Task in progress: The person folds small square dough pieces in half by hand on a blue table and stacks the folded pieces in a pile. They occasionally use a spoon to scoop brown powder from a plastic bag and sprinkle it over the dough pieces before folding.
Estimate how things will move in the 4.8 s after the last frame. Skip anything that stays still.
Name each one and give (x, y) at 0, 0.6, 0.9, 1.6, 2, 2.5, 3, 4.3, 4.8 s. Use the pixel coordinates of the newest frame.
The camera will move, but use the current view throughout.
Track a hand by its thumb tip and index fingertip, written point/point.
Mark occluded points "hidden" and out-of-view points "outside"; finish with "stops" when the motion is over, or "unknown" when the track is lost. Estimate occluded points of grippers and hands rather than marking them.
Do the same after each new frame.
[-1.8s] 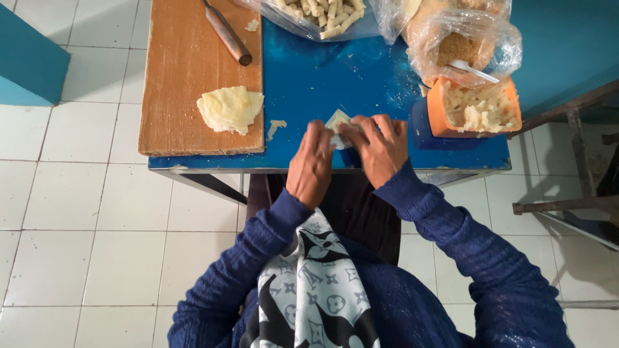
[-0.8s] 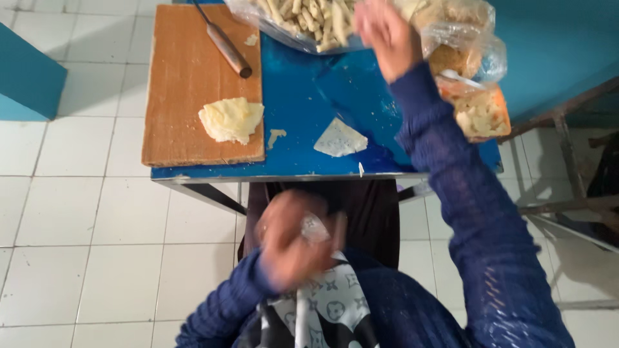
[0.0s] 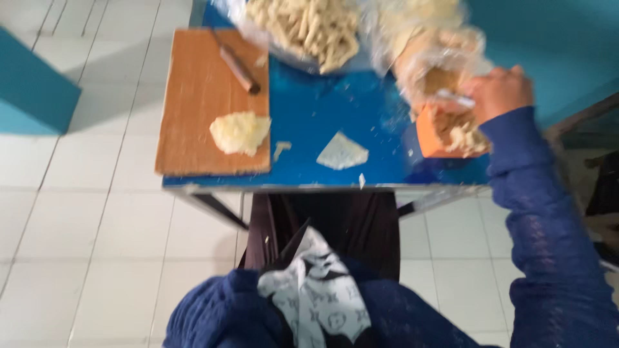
white plastic spoon: (457, 99) (452, 89) (450, 83) (441, 88) (439, 88) (367, 146) (358, 156) (456, 95) (456, 95)
left hand: outside/(310, 324) (327, 326)/(304, 296) (334, 229)/(313, 194) (319, 163)/(318, 160) (323, 162)/(319, 149) (328, 161)/(320, 143) (330, 160)/(328, 141) (342, 169)/(337, 148) (342, 171)/(337, 151)
right hand: (468, 87)/(465, 92) (467, 83)/(475, 89) (431, 105)/(457, 76) (443, 84)/(441, 80) (442, 87)/(443, 82) (385, 147)/(381, 142) (380, 162)/(368, 155) (360, 152)/(363, 146) (359, 161)/(353, 155)

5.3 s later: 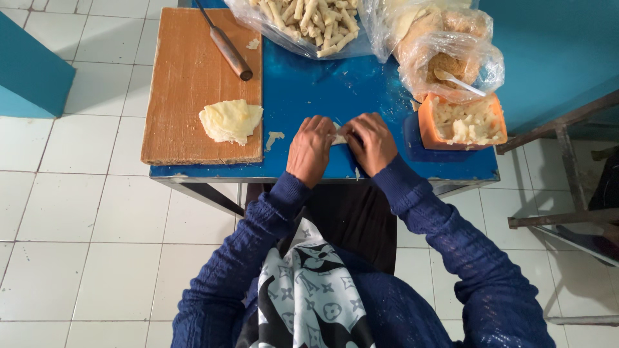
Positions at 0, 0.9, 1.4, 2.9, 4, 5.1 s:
stack of dough wrappers: (230, 121) (230, 121) (224, 118) (242, 111) (308, 130) (317, 135)
thin dough wrapper: (339, 138) (339, 133) (334, 122) hidden hidden hidden
thin dough wrapper: hidden hidden hidden hidden (360, 91) (344, 99)
left hand: (332, 133)/(332, 134) (332, 134)/(330, 133) (262, 118)/(260, 110) (247, 116)/(233, 101) (296, 125)/(296, 119) (304, 134)/(304, 125)
right hand: (346, 135)/(345, 132) (346, 138)/(343, 130) (350, 125)/(333, 106) (256, 124)/(261, 111) (374, 83)/(368, 82) (371, 88)/(372, 87)

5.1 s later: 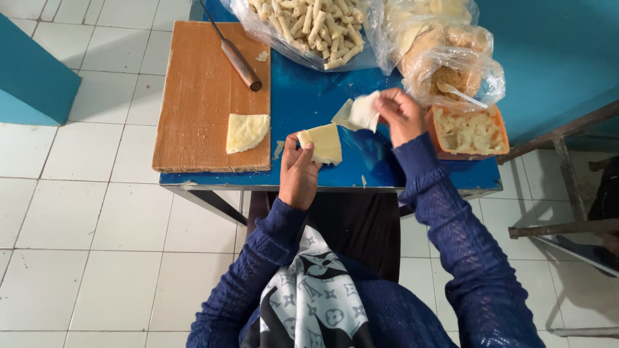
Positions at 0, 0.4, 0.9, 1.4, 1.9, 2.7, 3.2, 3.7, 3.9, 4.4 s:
thin dough wrapper: (366, 111) (354, 118) (355, 117) (355, 117) (355, 117) hidden hidden hidden hidden hidden
thin dough wrapper: hidden hidden hidden hidden (337, 147) (356, 124) (356, 126) (356, 126) hidden hidden
thin dough wrapper: hidden hidden hidden hidden hidden hidden (332, 146) (370, 115) (355, 120) (355, 136)
left hand: (309, 143)/(308, 134) (309, 151)/(307, 132) (313, 145)/(310, 140) (324, 146)/(316, 141) (327, 147)/(324, 142) (313, 143)/(309, 136) (324, 143)/(315, 141) (316, 140)/(317, 139) (299, 142)/(307, 139) (302, 148)/(310, 141)
right hand: (374, 100)/(375, 98) (360, 128)/(358, 125) (338, 145)/(341, 135) (338, 145)/(335, 141) (345, 142)/(341, 143) (360, 131)/(359, 127) (339, 149)/(343, 139) (379, 108)/(377, 106) (365, 126)/(365, 122) (354, 150)/(353, 139)

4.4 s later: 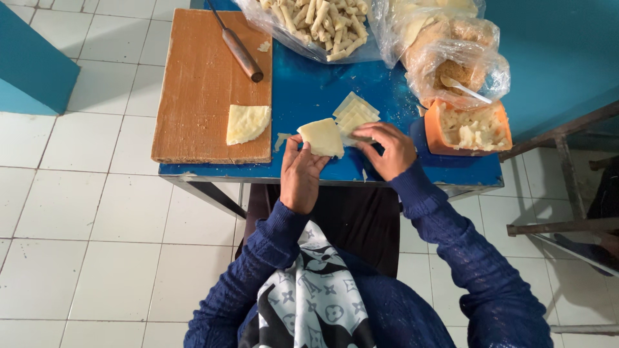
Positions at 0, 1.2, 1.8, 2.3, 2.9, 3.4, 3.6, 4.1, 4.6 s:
stack of dough wrappers: (322, 137) (338, 148) (335, 146) (334, 142) (337, 143) (338, 146) (336, 147) stops
left hand: (303, 141)/(310, 135) (333, 152)/(333, 145) (323, 144)/(328, 143) (322, 142)/(330, 135) (345, 149)/(338, 138) (348, 156)/(340, 140) (341, 153)/(336, 140) (347, 158)/(338, 140) (335, 157)/(331, 139)
right hand: (355, 144)/(354, 133) (343, 147)/(344, 148) (368, 131)/(357, 130) (374, 131)/(368, 129) (354, 148)/(351, 139) (354, 150)/(355, 144) (356, 150)/(357, 144) (354, 154)/(356, 147) (362, 149)/(360, 141)

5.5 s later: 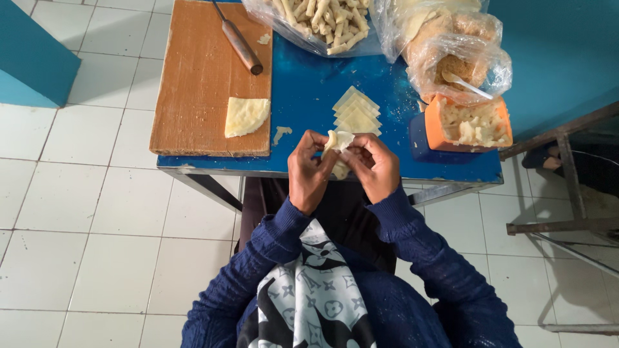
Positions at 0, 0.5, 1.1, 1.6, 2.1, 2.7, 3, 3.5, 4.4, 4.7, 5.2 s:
stack of dough wrappers: (335, 148) (321, 145) (312, 140) (321, 137) (330, 149) (334, 149) (336, 149) (340, 148) (335, 158) (324, 154) (316, 151)
thin dough wrapper: (344, 141) (364, 134) (356, 122) (357, 135) (359, 135) (362, 136) (363, 136) hidden hidden hidden hidden
torn dough wrapper: hidden hidden hidden hidden (338, 135) (368, 133) (405, 144) (406, 139) stops
thin dough wrapper: hidden hidden hidden hidden hidden hidden hidden hidden (353, 151) (373, 134) (353, 139)
left hand: (337, 149)/(330, 147) (310, 142)/(311, 130) (291, 140)/(298, 132) (299, 140)/(308, 133) (319, 145)/(318, 138) (320, 147)/(320, 141) (314, 142)/(325, 136) (331, 154)/(335, 131) (333, 150)/(341, 135) (313, 145)/(318, 146) (307, 144)/(311, 150)
right hand: (342, 157)/(349, 145) (381, 133)/(371, 126) (368, 123)/(367, 116) (354, 147)/(354, 132) (352, 139)/(351, 135) (381, 135)/(382, 126) (408, 145)/(412, 131) (349, 150)/(350, 144) (368, 146)/(364, 146) (395, 122)/(391, 122) (362, 154)/(354, 146)

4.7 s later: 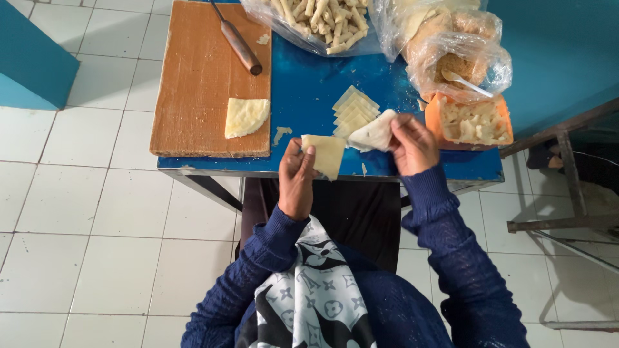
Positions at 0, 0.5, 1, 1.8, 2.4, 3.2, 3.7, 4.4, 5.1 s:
stack of dough wrappers: (324, 154) (316, 151) (332, 151) (341, 158) (316, 143) (289, 127) stops
thin dough wrapper: (373, 133) (353, 139) stops
thin dough wrapper: hidden hidden hidden (347, 157) (385, 141) (335, 163) (323, 162) (316, 155) hidden
left hand: (313, 145)/(318, 145) (308, 144)/(311, 150) (317, 149)/(333, 145) (334, 156)/(334, 154) (304, 145)/(298, 133) (328, 155)/(332, 149) (317, 153)/(322, 144) (310, 145)/(313, 131) (334, 156)/(337, 129)
right hand: (395, 121)/(391, 121) (363, 154)/(355, 146) (354, 159)/(354, 147) (360, 149)/(355, 151) (401, 137)/(391, 129) (386, 158)/(377, 144) (458, 149)/(457, 139) (452, 155)/(452, 132) (431, 148)/(427, 124)

